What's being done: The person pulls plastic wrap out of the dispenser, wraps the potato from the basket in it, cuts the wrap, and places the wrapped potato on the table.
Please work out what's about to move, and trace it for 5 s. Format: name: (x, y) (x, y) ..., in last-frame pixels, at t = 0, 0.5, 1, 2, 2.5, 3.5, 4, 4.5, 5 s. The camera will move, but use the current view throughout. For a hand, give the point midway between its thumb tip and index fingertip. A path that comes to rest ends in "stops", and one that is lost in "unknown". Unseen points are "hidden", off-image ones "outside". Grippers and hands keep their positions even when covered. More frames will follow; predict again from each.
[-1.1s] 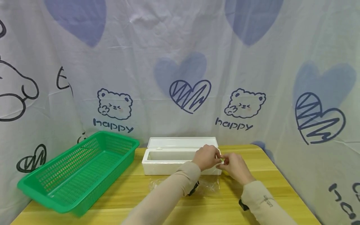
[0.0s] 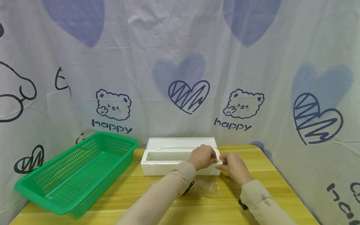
green sliding cutter: hidden hidden (204, 161) (169, 161) (160, 162) (150, 161) (146, 160) stops
left hand: (213, 158) (209, 159) (200, 160) (168, 160) (159, 159) (150, 158) (145, 159) (145, 158) (171, 174)

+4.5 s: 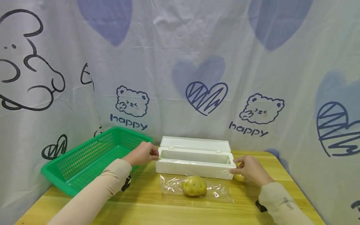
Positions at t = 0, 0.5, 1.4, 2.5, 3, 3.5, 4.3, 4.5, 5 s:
yellow potato: (194, 186) (194, 186) (195, 186) (194, 188) (194, 194) stops
clear plastic wrap sheet: (196, 186) (196, 186) (196, 185) (194, 186) (194, 190) (193, 194) stops
left hand: (159, 156) (184, 173) (185, 183) (186, 185) (186, 191) (185, 192) (185, 190) (184, 188) (183, 183)
right hand: (228, 165) (229, 163) (199, 182) (198, 184) (197, 193) (197, 194) (197, 191) (198, 188) (199, 186)

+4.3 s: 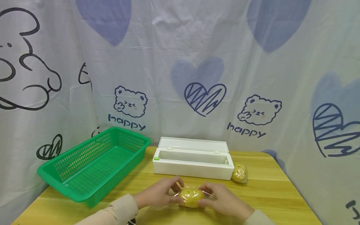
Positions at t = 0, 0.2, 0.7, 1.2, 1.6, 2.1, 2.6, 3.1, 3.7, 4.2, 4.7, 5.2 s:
left hand: (183, 191) (182, 188) (181, 184) (178, 183) (174, 184) (185, 186) (186, 186) (186, 186) (181, 221) outside outside (184, 215)
right hand: (196, 192) (196, 189) (198, 187) (194, 185) (194, 187) (196, 190) (197, 199) (197, 201) outside outside outside (195, 211)

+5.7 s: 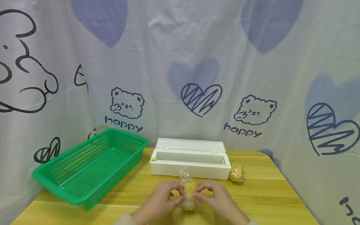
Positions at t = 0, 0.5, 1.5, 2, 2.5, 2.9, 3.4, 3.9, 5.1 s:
clear plastic wrap sheet: (189, 192) (189, 194) (189, 196) (188, 196) (189, 196) (189, 196) (189, 196) (189, 196) (192, 204)
right hand: (193, 190) (192, 187) (190, 195) (191, 195) (192, 194) (191, 191) (191, 191) (192, 194) (192, 199)

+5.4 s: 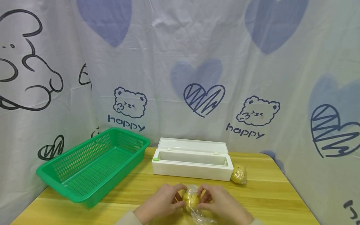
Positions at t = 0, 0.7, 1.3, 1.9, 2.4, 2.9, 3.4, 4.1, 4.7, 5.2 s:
yellow potato: (191, 199) (190, 193) (191, 192) (191, 191) stops
clear plastic wrap sheet: (193, 204) (192, 199) (191, 198) (190, 197) (191, 195) (191, 192) (192, 189) stops
left hand: (186, 193) (185, 196) (185, 211) (183, 209) (185, 205) (187, 198) (186, 189) (185, 184) (184, 192) (184, 190)
right hand: (195, 198) (193, 196) (198, 216) (195, 216) (193, 202) (193, 191) (193, 185) (191, 180) (188, 186) (190, 188)

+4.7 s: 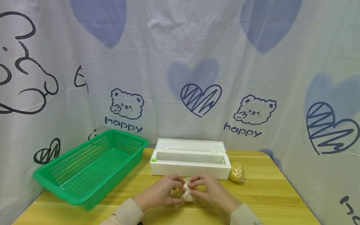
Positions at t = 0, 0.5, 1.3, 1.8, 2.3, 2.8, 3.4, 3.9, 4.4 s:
left hand: (183, 193) (183, 190) (183, 187) (186, 183) (188, 178) (188, 180) (188, 186) stops
right hand: (186, 186) (188, 188) (188, 188) (189, 185) (195, 177) (195, 175) (191, 184) stops

